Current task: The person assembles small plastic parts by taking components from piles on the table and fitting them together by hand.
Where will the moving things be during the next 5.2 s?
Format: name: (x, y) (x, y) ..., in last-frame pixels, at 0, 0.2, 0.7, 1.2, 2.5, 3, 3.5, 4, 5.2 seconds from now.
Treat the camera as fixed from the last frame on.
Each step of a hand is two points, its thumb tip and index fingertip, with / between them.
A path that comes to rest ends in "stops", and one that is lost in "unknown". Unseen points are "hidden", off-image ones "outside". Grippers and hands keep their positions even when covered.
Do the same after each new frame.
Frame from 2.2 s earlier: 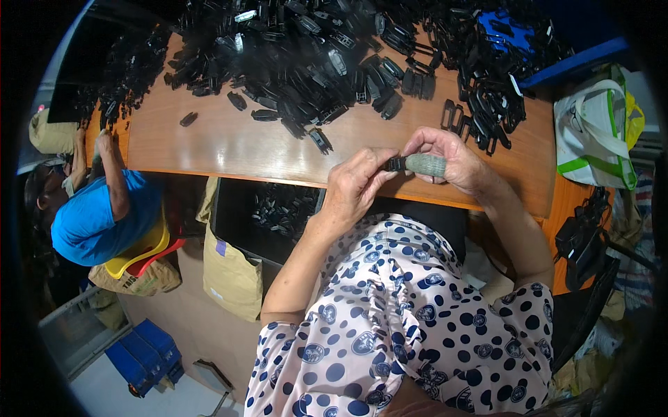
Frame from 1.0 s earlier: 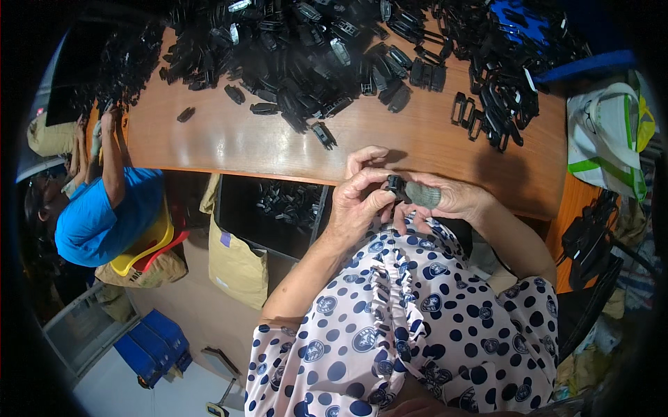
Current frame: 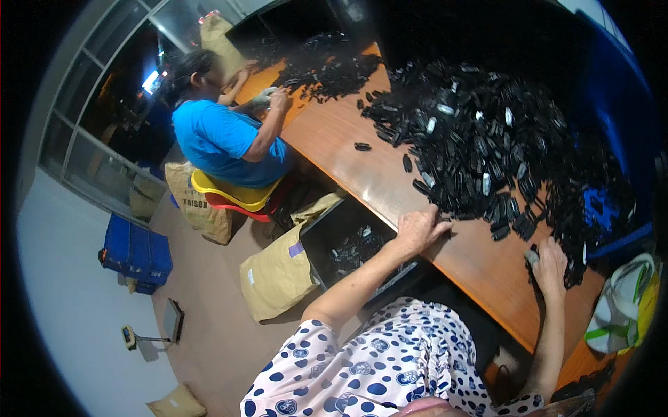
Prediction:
black plastic clip body: (443, 219) (447, 215) (460, 231) (462, 243) (445, 274) hidden hidden hidden hidden
black plastic loop frame: (534, 251) (530, 246) (527, 237) (481, 248) (444, 280) hidden hidden hidden hidden
black plastic clip body: hidden hidden hidden hidden hidden (446, 209) (442, 198) (486, 232) (479, 264)
black plastic loop frame: hidden hidden hidden hidden hidden hidden (543, 258) (546, 239) (487, 266)
left hand: (449, 227)/(435, 217) (453, 221)/(442, 213) (464, 239)/(460, 224) (462, 250)/(466, 237) (440, 283)/(443, 274) (392, 244)/(383, 227) (434, 217)/(432, 211) (477, 227)/(482, 228) (472, 273)/(482, 261)
right hand: (537, 256)/(544, 250) (533, 252)/(540, 245) (527, 245)/(529, 232) (485, 256)/(484, 245) (443, 278)/(431, 275) (406, 277)/(406, 258) (536, 273)/(542, 267) (546, 250)/(547, 232) (490, 268)/(490, 258)

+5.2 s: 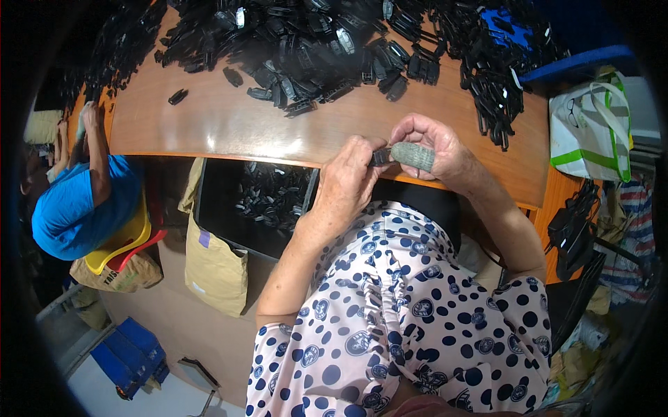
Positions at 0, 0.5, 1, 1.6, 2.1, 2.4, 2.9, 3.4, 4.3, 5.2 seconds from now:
black plastic clip body: (380, 157) (404, 177) (436, 145) hidden hidden hidden hidden hidden hidden hidden
black plastic loop frame: (394, 152) (408, 178) (431, 163) hidden hidden hidden hidden hidden hidden hidden
black plastic clip body: (397, 89) (397, 89) (397, 89) (396, 90) (395, 100) (389, 109) (401, 123) (408, 146) hidden hidden
black plastic loop frame: hidden hidden hidden hidden (447, 71) (439, 88) (420, 121) (418, 145) hidden hidden
black plastic clip body: hidden hidden hidden hidden hidden (389, 80) (389, 80) (389, 80) (397, 79) (403, 114)
black plastic loop frame: hidden hidden hidden hidden hidden hidden (455, 69) (455, 69) (456, 68) (433, 112)
left hand: (378, 167)/(382, 147) (403, 187)/(400, 167) (422, 152)/(426, 148) (391, 104)/(386, 95) (387, 105)/(385, 94) (393, 119)/(384, 107) (403, 135)/(397, 118) (413, 158)/(412, 142) (391, 99)/(394, 90) (402, 130)/(399, 110)
right hand: (399, 155)/(393, 137) (418, 185)/(417, 175) (454, 156)/(401, 165) (470, 90)/(471, 82) (464, 99)/(454, 82) (443, 95)/(443, 84) (434, 123)/(429, 115) (426, 150)/(423, 142) (454, 89)/(449, 70) (437, 121)/(428, 105)

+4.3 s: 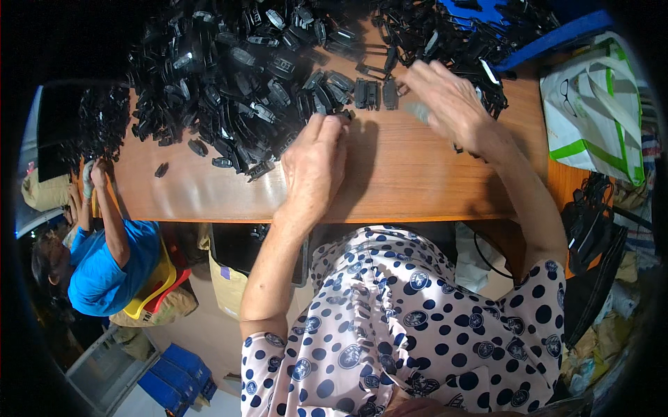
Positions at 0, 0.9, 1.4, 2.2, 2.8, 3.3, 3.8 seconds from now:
black plastic clip body: (342, 117) (350, 163) (361, 185) (347, 209) (250, 273) (264, 243) (268, 244)
black plastic loop frame: (403, 89) (353, 186) (364, 199) (344, 226) (246, 280) (253, 250) (257, 251)
left hand: (342, 140)/(342, 129) (352, 179)/(346, 157) (358, 192)/(356, 174) (340, 218)/(343, 198) (258, 275)/(265, 262) (264, 269)/(267, 255) (279, 257)/(272, 247)
right hand: (415, 104)/(405, 82) (377, 174)/(370, 151) (385, 189)/(381, 173) (357, 217)/(342, 218) (260, 277)/(272, 284) (283, 266)/(278, 257) (280, 254)/(273, 242)

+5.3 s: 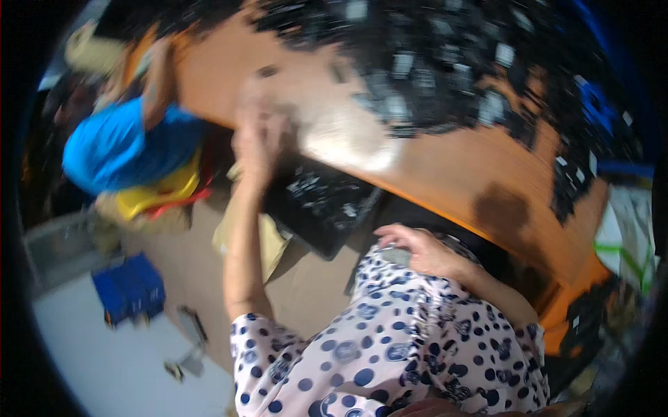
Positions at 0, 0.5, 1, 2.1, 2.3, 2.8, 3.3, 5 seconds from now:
black plastic clip body: (267, 71) (248, 80) (386, 142) (494, 202) (491, 205) (499, 201) (520, 186) hidden
black plastic loop frame: hidden hidden (558, 154) (501, 201) (490, 201) (494, 202) (505, 196) hidden
black plastic clip body: hidden hidden hidden (525, 132) (525, 132) (525, 132) (525, 132) (527, 190)
black plastic loop frame: hidden hidden hidden (529, 149) (529, 149) (529, 149) (529, 149) (541, 200)
left hand: (277, 123)/(267, 106) (245, 83)/(245, 72) (371, 154)/(369, 124) (481, 206)/(486, 190) (477, 205)/(481, 191) (485, 210)/(488, 196) (509, 192)/(512, 186) (519, 195)/(526, 176)
right hand: (391, 264)/(380, 234) (555, 199)/(558, 191) (556, 165)/(560, 158) (516, 204)/(510, 187) (505, 203)/(504, 190) (509, 196)/(488, 187) (508, 208)/(486, 201) (545, 208)/(537, 190)

